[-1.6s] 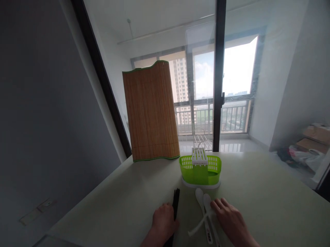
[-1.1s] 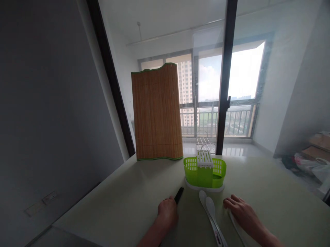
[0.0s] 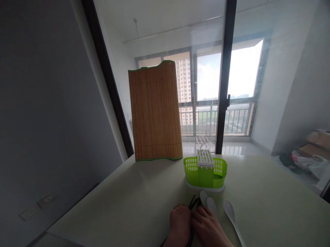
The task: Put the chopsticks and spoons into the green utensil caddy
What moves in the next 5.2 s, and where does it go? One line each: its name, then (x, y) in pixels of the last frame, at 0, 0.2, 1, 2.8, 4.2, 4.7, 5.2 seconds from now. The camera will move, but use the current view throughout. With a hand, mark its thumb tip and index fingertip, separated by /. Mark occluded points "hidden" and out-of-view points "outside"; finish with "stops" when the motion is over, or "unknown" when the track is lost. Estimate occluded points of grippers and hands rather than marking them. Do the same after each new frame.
pair of black chopsticks: (183, 216) (183, 217) (172, 189) (193, 157) stops
pair of black chopsticks: hidden (189, 205) (189, 205) (189, 205) (182, 212) (175, 208) (174, 198)
left hand: (181, 211)/(185, 213) (183, 218)/(185, 213) (173, 188)/(174, 188) (193, 155)/(189, 151) (180, 209)/(182, 210) (176, 204)/(177, 203) (177, 198)/(178, 196)
right hand: (191, 226)/(192, 226) (191, 227)/(191, 226) (181, 229)/(186, 227) (207, 198)/(203, 193) (200, 225)/(193, 219) (194, 230)/(188, 226) (177, 207)/(176, 209)

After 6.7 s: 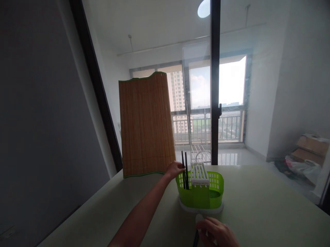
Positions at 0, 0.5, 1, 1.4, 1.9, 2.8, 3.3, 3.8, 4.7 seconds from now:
pair of black chopsticks: (196, 239) (196, 239) outside (169, 241) (173, 217) (173, 186) (179, 169) (181, 171) (182, 173)
left hand: (186, 171)/(185, 169) (179, 170)/(177, 163) outside outside (174, 228)/(177, 224) (172, 182)/(174, 180) (180, 166)/(180, 165) (184, 170)/(182, 169) (176, 200)/(177, 196)
right hand: (203, 234)/(196, 231) (201, 235)/(196, 233) (194, 213)/(187, 194) outside/(183, 246) (177, 245)/(173, 246) (195, 241)/(186, 233) unknown

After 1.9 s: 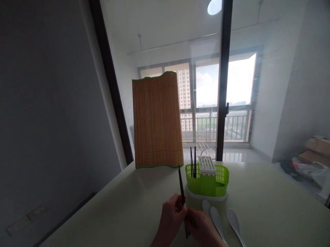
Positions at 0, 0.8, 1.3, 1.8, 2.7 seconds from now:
pair of black chopsticks: (183, 200) (184, 172) (188, 161) (189, 163) (190, 164)
left hand: (186, 206)/(187, 204) (184, 169)/(185, 168) (189, 158)/(188, 158) (192, 162)/(189, 162) (186, 186)/(186, 183)
right hand: (187, 221)/(183, 222) (202, 220)/(194, 214) unknown

